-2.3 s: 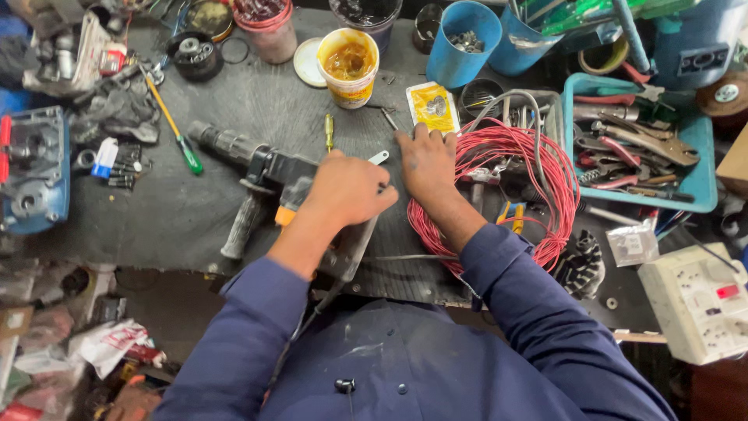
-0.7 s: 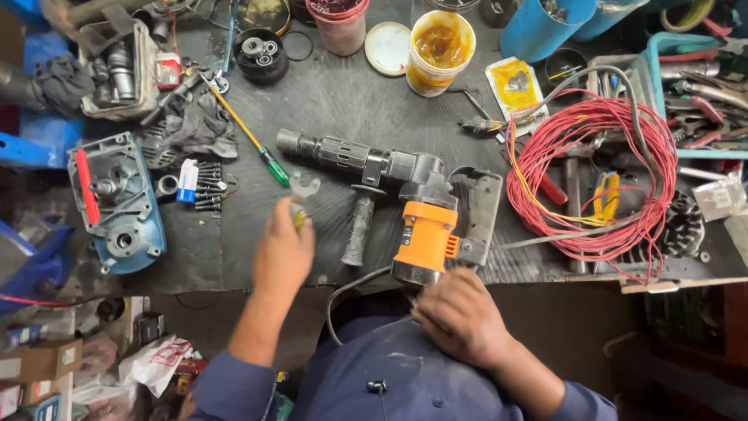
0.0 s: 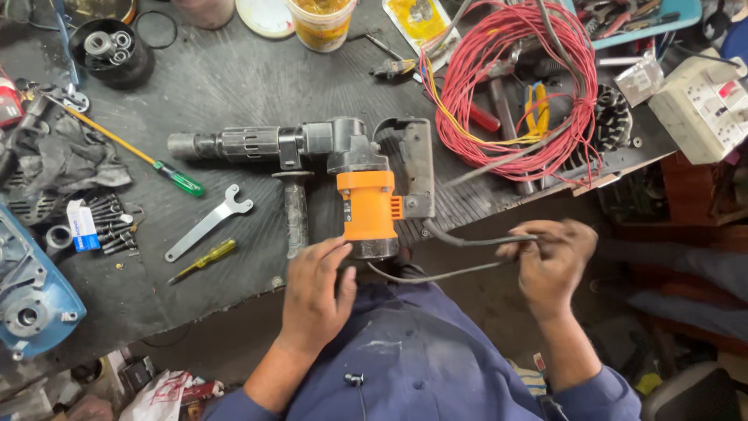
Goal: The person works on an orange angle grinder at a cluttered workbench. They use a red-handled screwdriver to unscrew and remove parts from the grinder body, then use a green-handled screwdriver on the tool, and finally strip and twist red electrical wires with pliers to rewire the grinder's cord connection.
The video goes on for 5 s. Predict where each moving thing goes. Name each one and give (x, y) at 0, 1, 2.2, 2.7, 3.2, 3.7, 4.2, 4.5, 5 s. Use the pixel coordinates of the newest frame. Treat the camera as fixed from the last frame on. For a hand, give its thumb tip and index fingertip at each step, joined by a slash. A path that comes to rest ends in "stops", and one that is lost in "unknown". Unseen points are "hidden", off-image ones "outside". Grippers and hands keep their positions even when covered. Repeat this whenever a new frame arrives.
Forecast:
orange and black power tool: (356, 175) (383, 172) (395, 175) (372, 180) (371, 199) (381, 158) (373, 153) (366, 141) (366, 147)
black round vented end cap: (373, 248) (373, 248) (373, 248) (375, 250) (391, 205) (409, 125) (402, 120) (375, 133) (353, 143)
grey power cord: (485, 242) (491, 256) (527, 238) (553, 192) stops
left hand: (356, 269)/(349, 240) (431, 242)/(436, 222) (495, 241)/(492, 236) (415, 258)/(346, 232) (435, 227)/(347, 166) (405, 172)/(365, 105) (311, 213)/(294, 204) (326, 198)/(291, 187) (318, 195)/(292, 194)
right hand: (516, 237)/(521, 234) (553, 227)/(537, 202) (540, 249)/(508, 264) (496, 234)/(480, 206) (455, 245)/(438, 182) (468, 188)/(456, 137) (484, 178)/(449, 138) (491, 183)/(451, 143) (494, 185)/(464, 126)

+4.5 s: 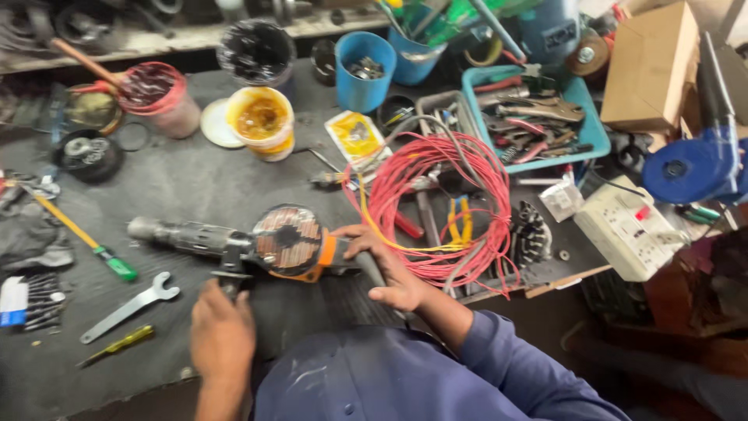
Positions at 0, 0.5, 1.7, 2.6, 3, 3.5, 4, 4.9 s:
orange and black power tool: (269, 248) (271, 252) (275, 257) (276, 255) (270, 255) (270, 255) (270, 255) (281, 280)
red-handled screwdriver: (406, 223) (406, 223) (406, 223) (406, 223) (406, 223) (406, 223) (407, 226) (321, 124)
black round vented end cap: (288, 239) (271, 245) (281, 248) (284, 245) (280, 250) (280, 250) (280, 250) (305, 259)
left hand: (245, 291)/(211, 280) (244, 286)/(216, 285) (218, 300)/(206, 317) (242, 317)/(208, 314) (234, 304)/(196, 280) (264, 300)/(225, 266) (238, 321)/(217, 299) (317, 220)/(331, 195)
right hand: (370, 297)/(347, 254) (375, 299)/(354, 242) (394, 314)/(373, 273) (402, 317)/(383, 292) (471, 248)/(482, 218) (499, 239)/(520, 218) (409, 241)/(417, 225) (457, 2)/(332, 123)

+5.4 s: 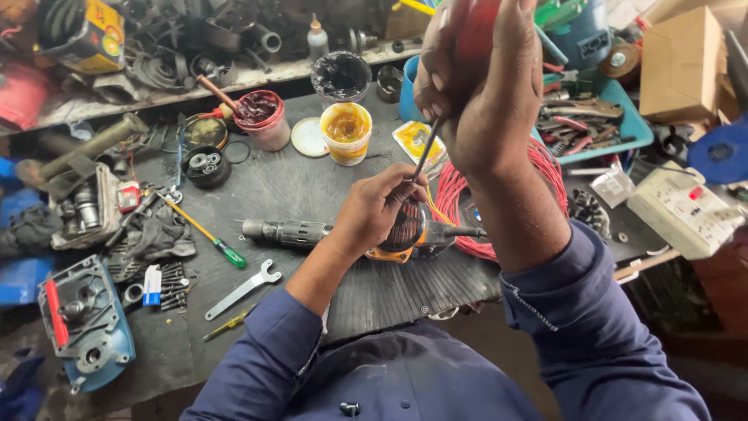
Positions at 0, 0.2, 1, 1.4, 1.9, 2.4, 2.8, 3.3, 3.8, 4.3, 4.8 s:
orange and black power tool: (383, 237) (386, 236) (392, 226) (389, 224) (390, 221) (389, 230) (390, 232) (389, 238) (391, 242) (394, 230) (394, 230)
red-handled screwdriver: (453, 84) (448, 87) (453, 101) (525, 69) (437, 46) (476, 143) (474, 109) (456, 91) (463, 110) (465, 87) (469, 87)
left hand: (414, 187)/(420, 179) (412, 187)/(419, 183) (414, 192)/(422, 181) (412, 196)/(419, 184) (416, 186)/(421, 186) (415, 201)/(418, 200) (413, 198)/(420, 203) (411, 195)/(420, 204) (411, 195)/(417, 204) (408, 185)/(421, 163) (439, 165)/(435, 161)
right hand: (524, 6)/(454, 51) (514, 3)/(451, 40) outside/(465, 60) outside/(461, 24) outside (533, 2)/(497, 61) outside/(469, 32) (507, 0)/(471, 61) outside/(454, 54) outside/(404, 48) outside/(447, 35)

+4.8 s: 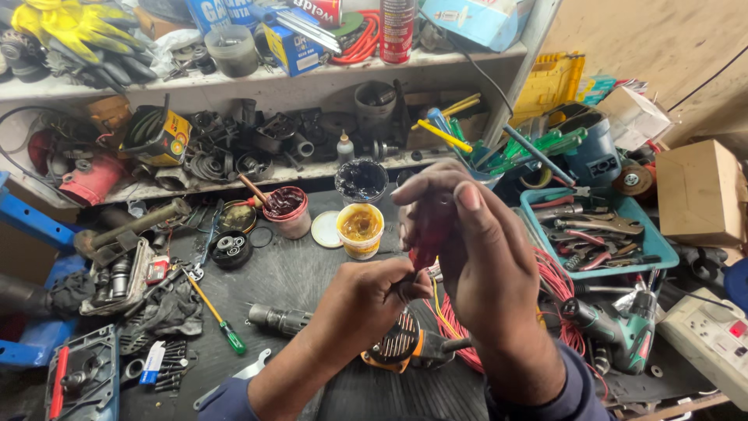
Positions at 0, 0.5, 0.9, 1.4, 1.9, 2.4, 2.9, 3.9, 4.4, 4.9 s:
orange and black power tool: (386, 345) (386, 345) (386, 345) (386, 345) (371, 345) (368, 346) (357, 334) (357, 330) (373, 332) (300, 325)
red-handled screwdriver: (425, 248) (407, 221) (420, 224) (529, 262) (424, 257) (407, 268) (398, 298) (354, 275) hidden hidden
black round vented end cap: (395, 337) (395, 337) (395, 337) (395, 337) (382, 334) (377, 335) (371, 324) (368, 323) (390, 332) hidden
left hand: (425, 289)/(421, 284) (420, 287)/(414, 266) (407, 319)/(408, 300) (350, 326)/(346, 318) (368, 356)/(374, 342) (371, 349)/(375, 338) (395, 371)/(378, 290) (396, 357)/(390, 303) (389, 354)/(384, 313) (399, 357)/(387, 299)
right hand: (476, 200)/(415, 198) (383, 278)/(391, 238) (402, 267)/(403, 220) (578, 238)/(540, 226) (430, 250)/(421, 242) (407, 259)/(405, 243) (436, 328)/(409, 286) (350, 247)/(330, 254) (367, 243)/(370, 286) (392, 209)/(375, 233)

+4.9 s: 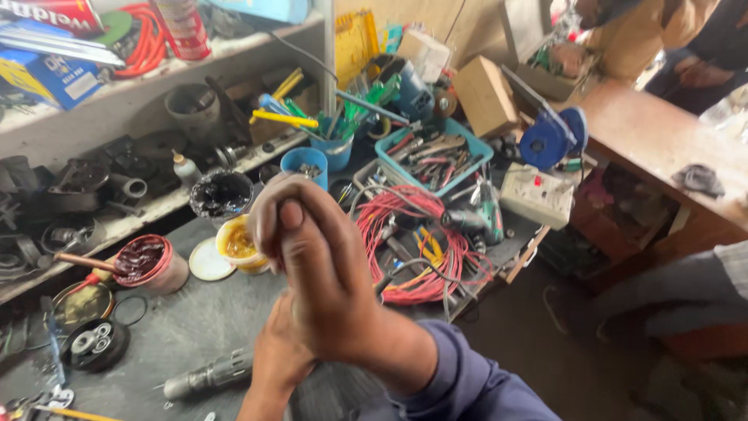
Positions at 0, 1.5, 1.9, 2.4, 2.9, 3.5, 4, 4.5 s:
orange and black power tool: (240, 365) (314, 327) (318, 329) stops
red-handled screwdriver: hidden (310, 261) (296, 281) (321, 289) (301, 348) (338, 286) (333, 318) (388, 236)
black round vented end cap: hidden (318, 312) (315, 316) (332, 333) stops
left hand: (345, 333)/(309, 292) (352, 334)/(305, 293) (347, 334)/(290, 296) (294, 308)/(296, 302) (321, 350)/(314, 336) (347, 335)/(322, 344) (325, 350)/(308, 341) (309, 339)/(303, 342)
right hand: (288, 203)/(280, 234) (336, 190)/(287, 245) (341, 268)/(281, 280) (356, 253)/(293, 295) (315, 371)/(274, 319) (370, 241)/(341, 308) (323, 392)/(292, 363) (348, 303)/(335, 290)

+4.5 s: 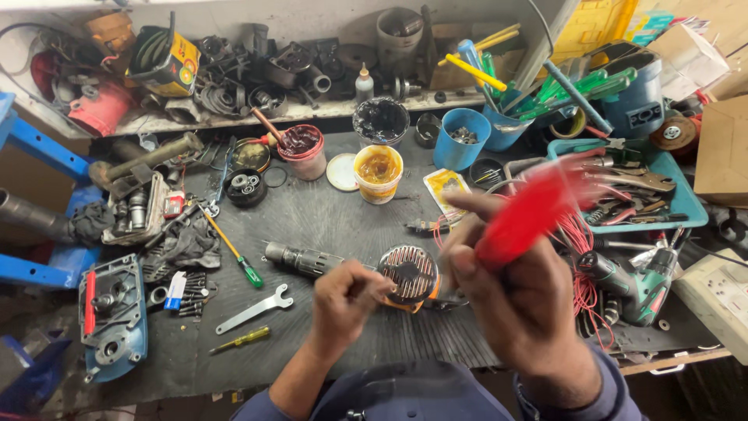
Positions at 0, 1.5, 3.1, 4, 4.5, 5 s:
orange and black power tool: (395, 283) (395, 283) (395, 283) (395, 283) (385, 276) (382, 274)
red-handled screwdriver: (520, 225) (490, 277) hidden (629, 206) (639, 209) (639, 209)
green-handled screwdriver with yellow shaft: (235, 253) (235, 253) (220, 251) (325, 353) (368, 369) (378, 368)
black round vented end cap: (408, 274) (364, 217) (301, 217) stops
left hand: (383, 279)/(376, 278) (368, 238)/(366, 209) (253, 259)/(215, 244) (315, 389)/(316, 365) (358, 414)/(347, 388) outside/(354, 395)
right hand: (438, 264)/(433, 244) (458, 288)/(473, 259) unknown

